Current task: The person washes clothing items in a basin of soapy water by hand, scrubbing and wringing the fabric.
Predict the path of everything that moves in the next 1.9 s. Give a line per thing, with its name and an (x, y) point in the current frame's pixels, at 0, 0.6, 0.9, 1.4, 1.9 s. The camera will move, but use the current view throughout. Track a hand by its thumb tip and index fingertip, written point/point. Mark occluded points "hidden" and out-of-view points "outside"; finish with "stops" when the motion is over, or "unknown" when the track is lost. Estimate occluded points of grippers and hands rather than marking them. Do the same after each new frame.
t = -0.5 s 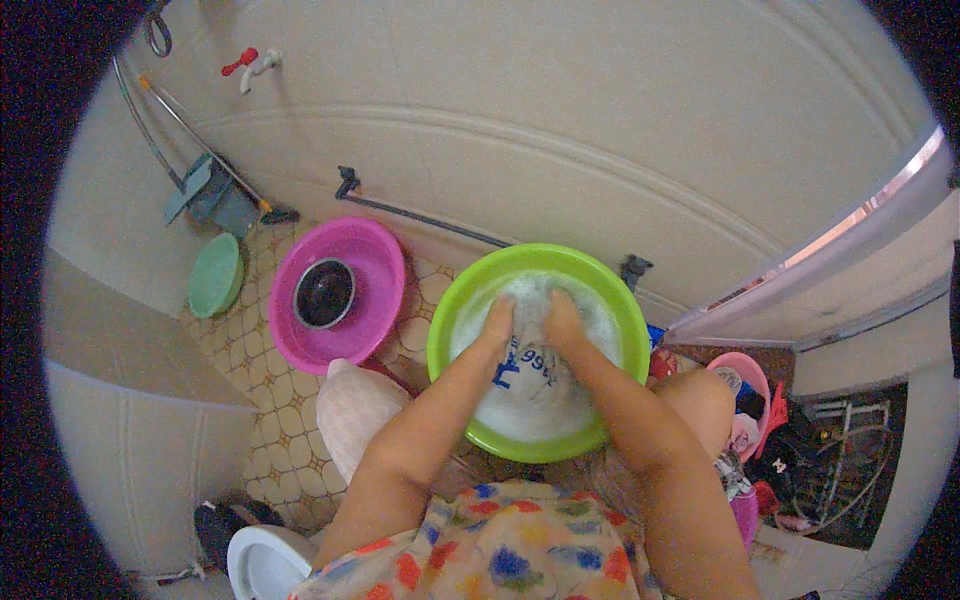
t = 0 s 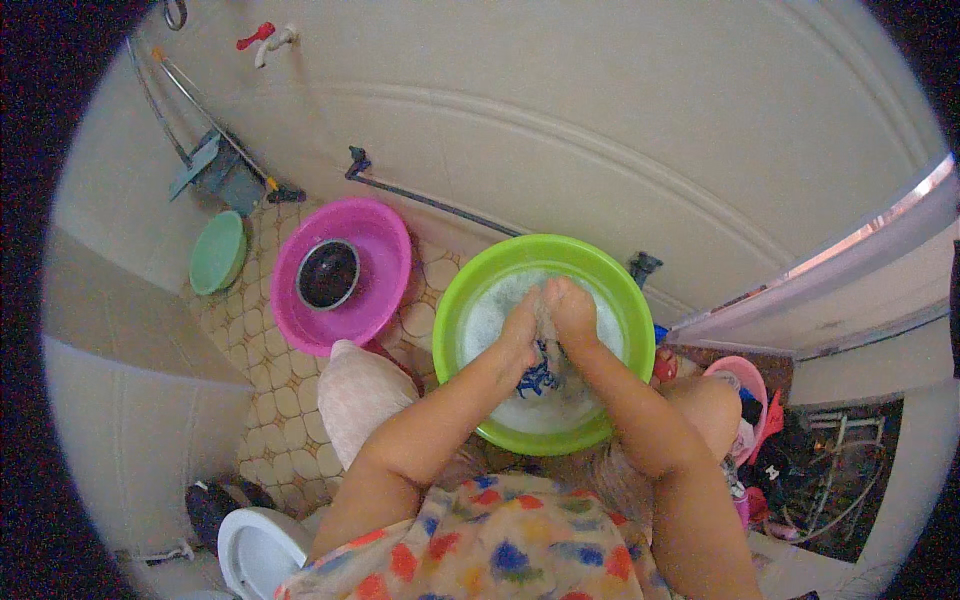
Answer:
light gray garment with blue lettering: (540, 364) (538, 354) (527, 354) (518, 379) (525, 377)
left hand: (533, 293)/(552, 296) (520, 288)/(531, 287) (506, 295)/(512, 284) (516, 288)/(532, 294) (529, 292)/(550, 298)
right hand: (536, 301)/(541, 299) (548, 286)/(551, 289) (544, 322)/(548, 305) (504, 335)/(511, 331) (517, 321)/(522, 316)

